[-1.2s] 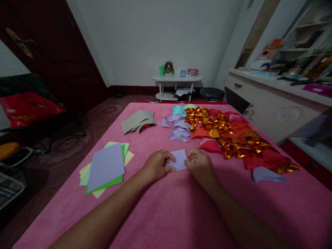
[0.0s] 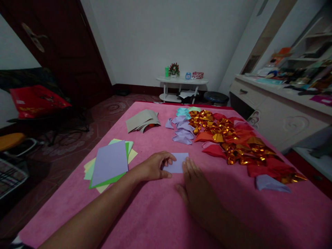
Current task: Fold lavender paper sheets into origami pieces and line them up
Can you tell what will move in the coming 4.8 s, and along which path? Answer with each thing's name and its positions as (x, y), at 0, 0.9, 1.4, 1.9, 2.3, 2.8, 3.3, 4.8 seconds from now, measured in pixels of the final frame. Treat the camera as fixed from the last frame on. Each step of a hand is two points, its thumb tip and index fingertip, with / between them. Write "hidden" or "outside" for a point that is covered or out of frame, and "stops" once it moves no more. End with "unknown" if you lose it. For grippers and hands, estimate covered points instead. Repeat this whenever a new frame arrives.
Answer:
lavender paper sheet: (177, 163) (177, 159) (176, 158) (177, 154) (176, 156) (180, 165) (181, 167) (185, 156)
left hand: (171, 177)/(175, 162) (174, 168)/(174, 172) (168, 162)/(166, 164) (176, 159)/(176, 161) (178, 159)/(176, 168) (178, 161)/(174, 167) (181, 168)/(175, 165) (175, 161)/(174, 153)
right hand: (180, 184)/(182, 165) (182, 166)/(179, 170) (190, 163)/(188, 168) (188, 165)/(186, 170) (180, 171)/(180, 167) (187, 160)/(190, 154) (183, 162)/(185, 160) (195, 154)/(195, 149)

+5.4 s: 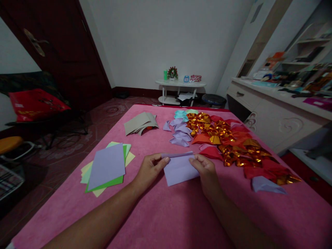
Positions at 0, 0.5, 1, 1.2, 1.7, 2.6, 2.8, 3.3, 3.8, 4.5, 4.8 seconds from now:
lavender paper sheet: (179, 167) (179, 165) (180, 170) (181, 170) (177, 169) (172, 166) (169, 164) (172, 169) (170, 167) (169, 166) (165, 175)
left hand: (170, 160)/(172, 161) (169, 158)/(169, 166) (175, 165)/(174, 161) (176, 172)/(178, 160) (172, 164)/(173, 165) (164, 156)/(165, 154) (164, 154)/(161, 145) (175, 165)/(170, 154) (169, 169)/(167, 157) (168, 180)/(171, 177) (158, 189)/(166, 186)

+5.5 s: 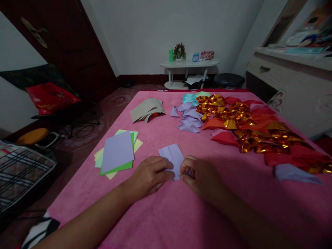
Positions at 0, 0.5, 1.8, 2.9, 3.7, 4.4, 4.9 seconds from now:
left hand: (169, 178)/(175, 176) (173, 175)/(176, 176) (175, 169)/(170, 173) (173, 170)/(169, 173) (166, 168)/(170, 170) (171, 168)/(174, 166) (174, 179)/(178, 173)
right hand: (185, 176)/(184, 175) (188, 177)/(183, 180) (189, 183)/(186, 190) (187, 185)/(178, 180) (185, 186)/(177, 180) (194, 168)/(184, 162) (190, 167)/(183, 170)

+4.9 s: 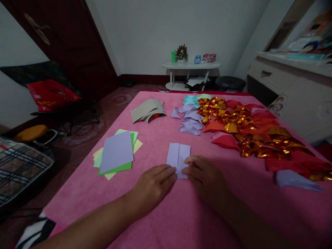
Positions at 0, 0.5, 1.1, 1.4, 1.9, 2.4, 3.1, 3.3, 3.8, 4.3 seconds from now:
lavender paper sheet: (178, 160) (177, 159) (177, 158) (176, 158) (176, 158) (178, 158) (186, 149) (191, 143) (189, 156) (178, 170)
left hand: (173, 182)/(178, 176) (172, 182)/(178, 178) (171, 182)/(177, 179) (170, 183)/(180, 177) (173, 184)/(181, 178) (175, 184)/(181, 179) (177, 165)/(178, 170) (178, 153)/(177, 155) (176, 146)/(171, 143) (178, 150)/(174, 149)
right hand: (190, 170)/(183, 173) (184, 171)/(181, 175) (183, 168)/(183, 171) (183, 167)/(184, 171) (181, 164)/(184, 167) (180, 148)/(185, 140) (190, 143)/(192, 147) (198, 140)/(198, 143) (201, 140)/(198, 138) (182, 154)/(185, 158)

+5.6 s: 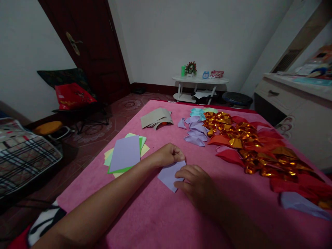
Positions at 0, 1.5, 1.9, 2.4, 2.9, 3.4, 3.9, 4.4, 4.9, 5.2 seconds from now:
lavender paper sheet: (172, 176) (179, 178) (177, 178) (177, 177) (178, 176) (178, 176) (179, 176) (171, 175) stops
left hand: (188, 159)/(184, 165) (171, 200)/(177, 195) (170, 200)/(178, 197) (168, 200)/(179, 196) (171, 200)/(182, 194) (170, 201)/(181, 195) (163, 192)/(175, 194) (167, 205)/(178, 195) (168, 196)/(176, 193) (168, 194)/(177, 191)
right hand: (179, 185)/(174, 186) (189, 191)/(185, 198) (187, 186)/(186, 191) (187, 186)/(186, 189) (187, 187)/(187, 191) (189, 186)/(183, 188) (183, 193)/(177, 195) (185, 184)/(176, 188) (185, 183)/(182, 187) (184, 187)/(180, 184)

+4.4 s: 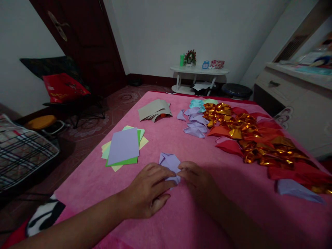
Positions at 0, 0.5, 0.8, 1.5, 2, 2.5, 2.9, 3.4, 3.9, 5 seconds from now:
left hand: (168, 195)/(178, 186) (168, 187)/(176, 184) (169, 185)/(177, 182) (169, 177)/(170, 181) (170, 175)/(173, 174) (171, 175)/(176, 176) (168, 173)/(176, 169) (162, 162)/(169, 158) (157, 167)/(169, 165) (161, 171)/(168, 170)
right hand: (185, 175)/(176, 179) (184, 174)/(182, 178) (184, 178)/(180, 175) (183, 178)/(179, 175) (184, 178)/(178, 175) (178, 178)/(178, 175) (180, 179)/(176, 176) (182, 177)/(176, 175) (181, 180)/(176, 172) (189, 176)/(184, 177)

